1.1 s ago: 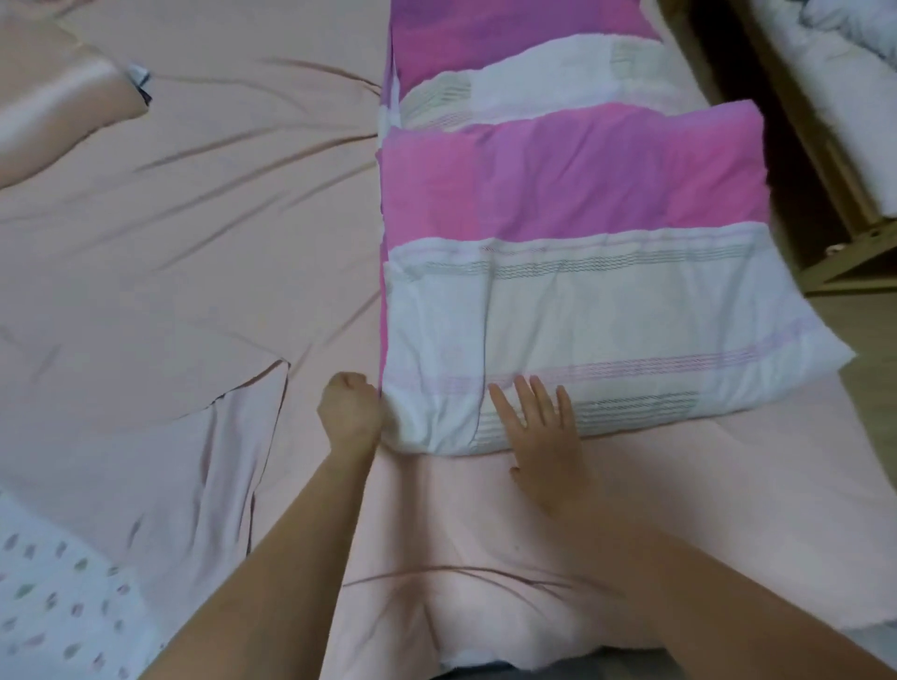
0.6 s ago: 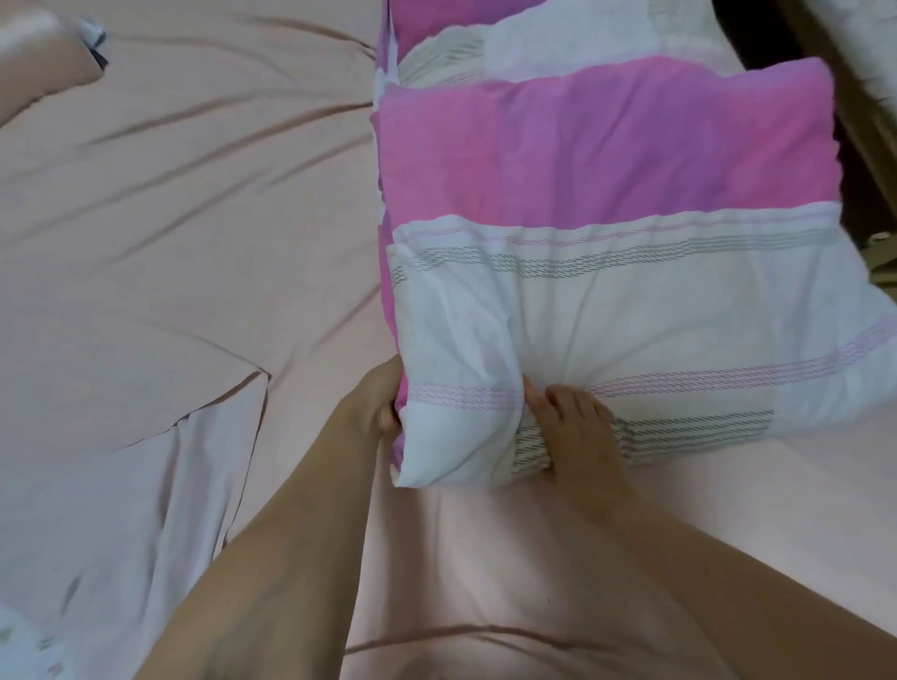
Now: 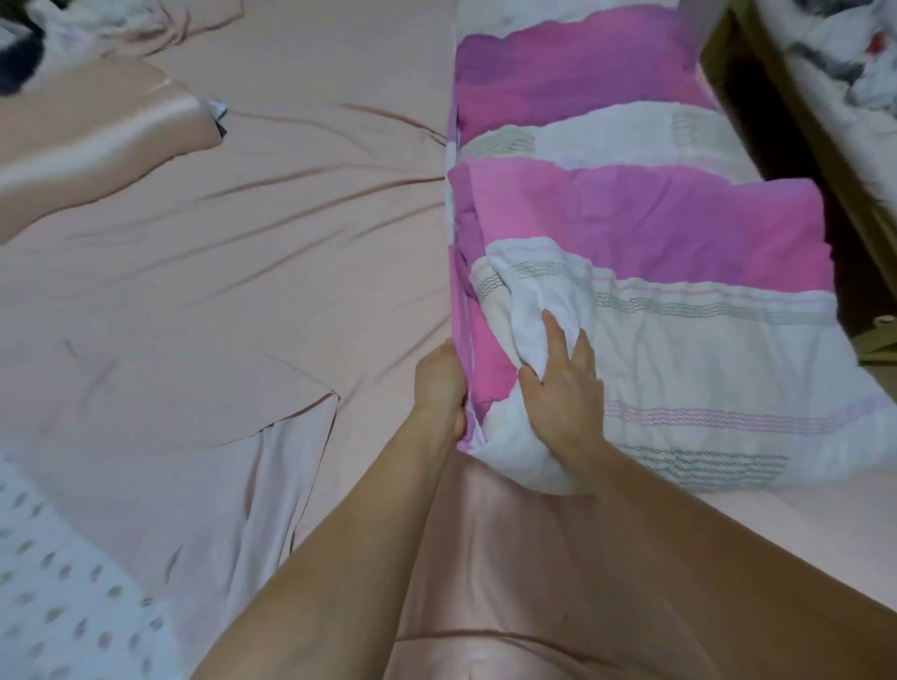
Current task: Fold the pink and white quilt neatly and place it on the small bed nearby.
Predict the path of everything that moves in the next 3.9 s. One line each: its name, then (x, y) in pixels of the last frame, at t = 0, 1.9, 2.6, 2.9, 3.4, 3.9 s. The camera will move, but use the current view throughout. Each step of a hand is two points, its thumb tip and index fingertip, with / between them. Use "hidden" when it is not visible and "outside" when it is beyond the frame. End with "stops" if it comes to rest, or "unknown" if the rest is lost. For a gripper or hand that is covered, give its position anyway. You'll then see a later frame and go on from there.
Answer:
pink and white quilt: (631, 273) (426, 216) stops
left hand: (464, 344)/(476, 347) outside outside outside outside outside
right hand: (524, 361)/(550, 308) outside outside outside outside outside

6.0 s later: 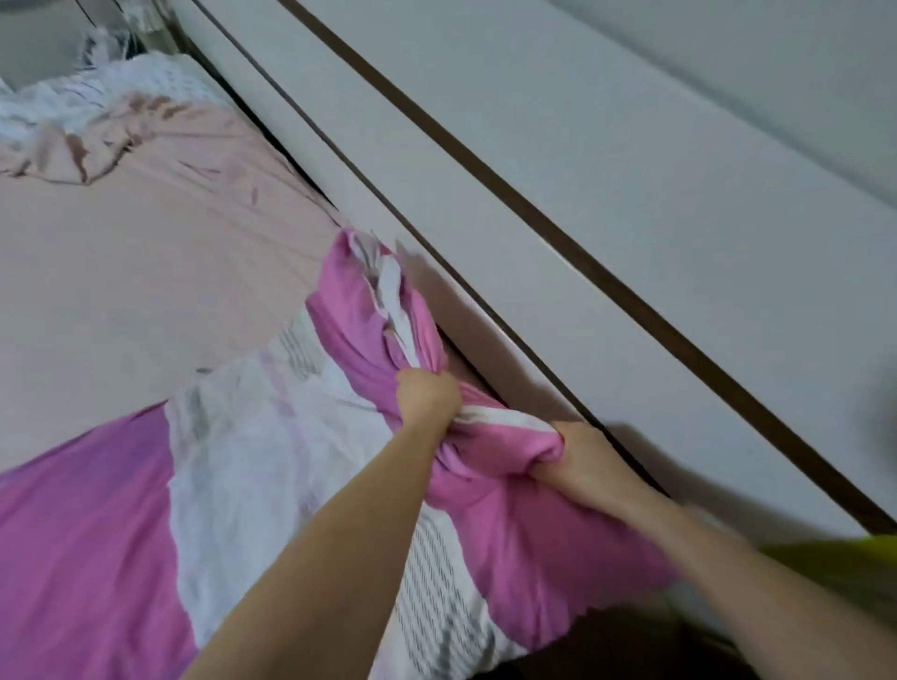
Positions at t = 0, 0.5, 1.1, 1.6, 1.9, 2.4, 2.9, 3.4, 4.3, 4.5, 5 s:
pink and white quilt: (301, 484) (188, 619) outside outside outside outside outside outside outside outside outside
left hand: (429, 374)/(414, 383) (247, 359)/(231, 376) outside outside (80, 416)/(74, 398) (119, 393)/(118, 410) outside (158, 511)/(162, 482) outside outside outside
right hand: (521, 465)/(533, 454) (280, 577)/(302, 482) outside (57, 508)/(77, 494) (173, 399)/(184, 423) (162, 374)/(155, 384) outside (281, 530)/(279, 540) outside outside outside

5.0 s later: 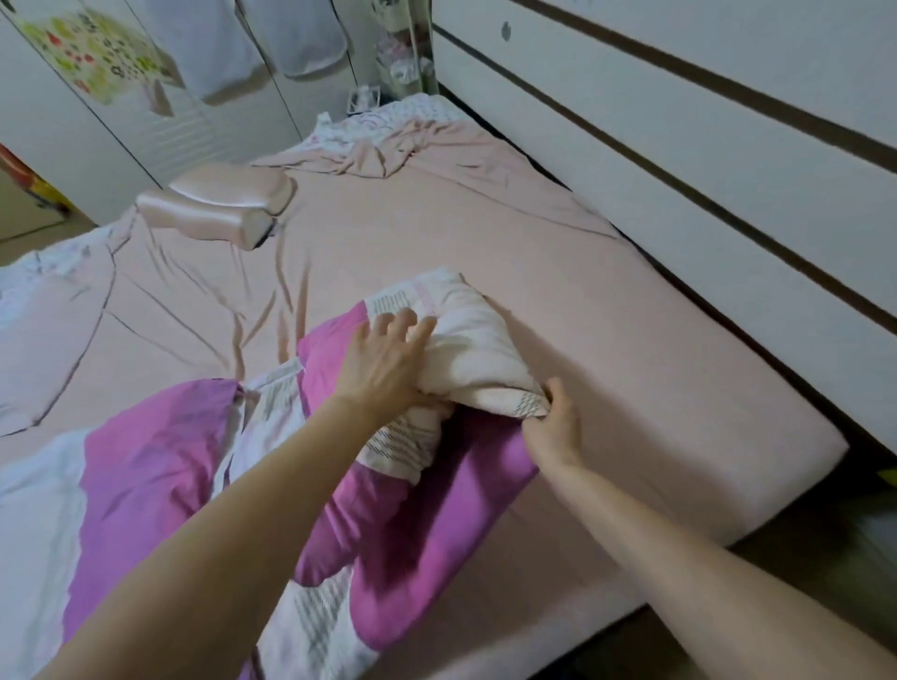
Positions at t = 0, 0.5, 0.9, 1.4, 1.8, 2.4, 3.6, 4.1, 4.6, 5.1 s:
pink and white quilt: (273, 449) (321, 448) (314, 462) (335, 480) (358, 488) (358, 488) (338, 519) (290, 551) (348, 528) (323, 543)
left hand: (436, 391)/(423, 328) (506, 418)/(529, 366) (460, 445)/(479, 401) (561, 501)/(547, 473) (576, 544)/(559, 526) (506, 429)/(471, 387) (418, 475)/(376, 495) (360, 520)/(290, 502) (477, 454)/(442, 419) (478, 434)/(462, 444)
right hand: (531, 413)/(529, 400) (587, 444)/(575, 440) (617, 492)/(590, 471) (639, 495)/(616, 476) (710, 577)/(698, 566) (553, 426)/(579, 431) (526, 449)/(575, 439) (477, 479)/(530, 439) (532, 454)/(541, 458) (505, 467)/(528, 461)

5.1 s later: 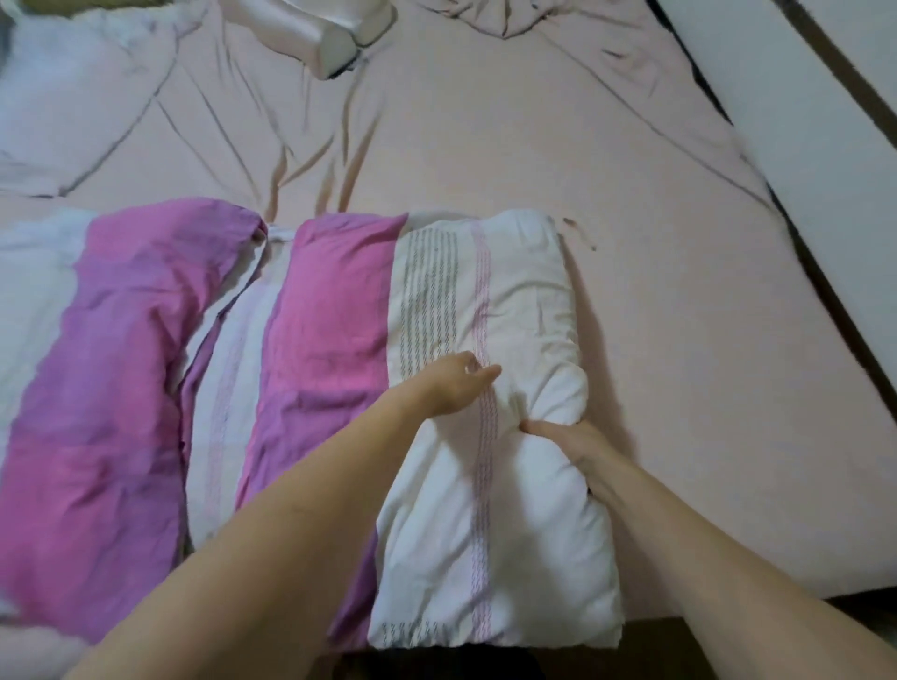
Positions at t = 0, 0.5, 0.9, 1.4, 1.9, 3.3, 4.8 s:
pink and white quilt: (280, 421) outside outside outside outside outside outside
left hand: (498, 364)/(473, 370) outside/(57, 273) outside outside outside (73, 116)/(78, 150) outside
right hand: (516, 415)/(543, 417) (36, 376)/(62, 339) outside outside outside (155, 201)/(151, 196) outside

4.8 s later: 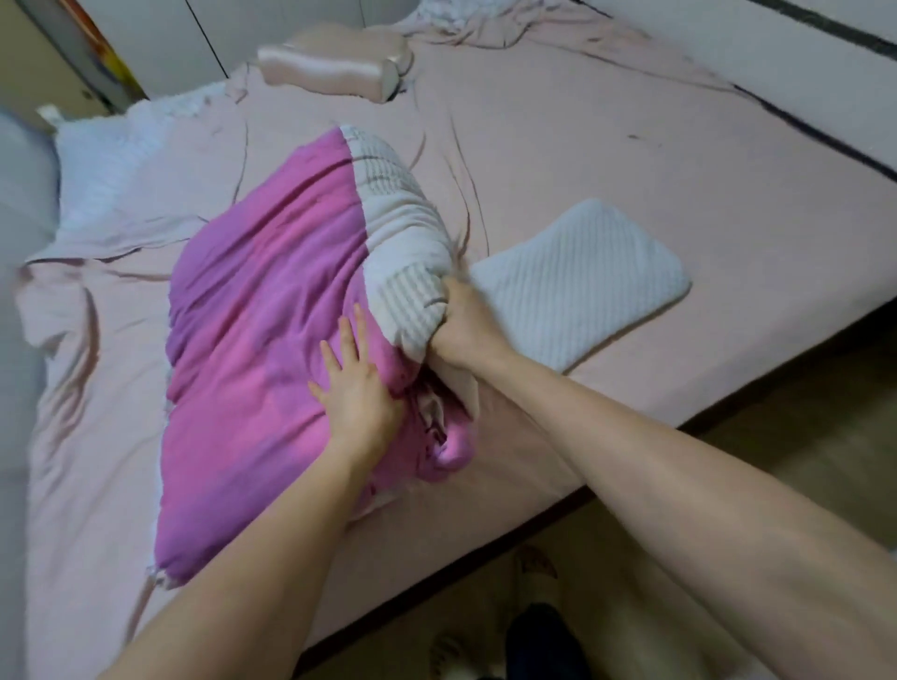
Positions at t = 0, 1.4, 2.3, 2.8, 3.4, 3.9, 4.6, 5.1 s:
pink and white quilt: (308, 336) (325, 369) (363, 384) (350, 370) (367, 376) (337, 365) (249, 264) (246, 128)
left hand: (401, 389)/(353, 309) (453, 447)/(455, 438) (335, 483)/(362, 503) (330, 458)/(347, 472) (357, 469)/(381, 472) (322, 451)/(353, 457) (225, 413)/(136, 312) (175, 193)/(139, 63)
right hand: (417, 322)/(419, 295) (394, 383)/(364, 350) (446, 508)/(449, 496) (414, 456)/(423, 444) (421, 478)/(427, 457) (428, 500)/(411, 454) (301, 237)/(293, 189) (286, 107)/(271, 69)

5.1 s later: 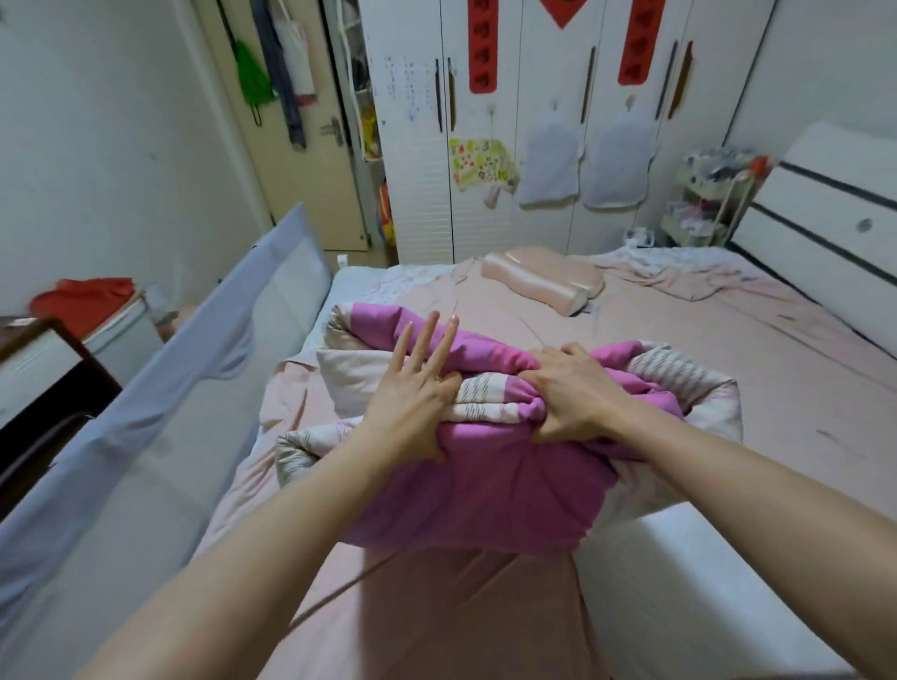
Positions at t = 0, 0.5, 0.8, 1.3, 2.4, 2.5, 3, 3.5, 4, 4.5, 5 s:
pink and white quilt: (498, 435) (512, 409) (508, 435) (523, 336) (595, 486) (611, 524) hidden hidden hidden hidden hidden
left hand: (439, 457)/(455, 377) (462, 376)/(475, 357) (466, 434)/(486, 381) (479, 230)/(488, 225) (579, 392)/(610, 372) (610, 416)/(651, 391) unknown
right hand: (528, 433)/(525, 396) (538, 445)/(544, 357) (542, 413)/(543, 389) (548, 263)/(556, 247) (673, 460)/(700, 438) (712, 502)/(750, 475) unknown

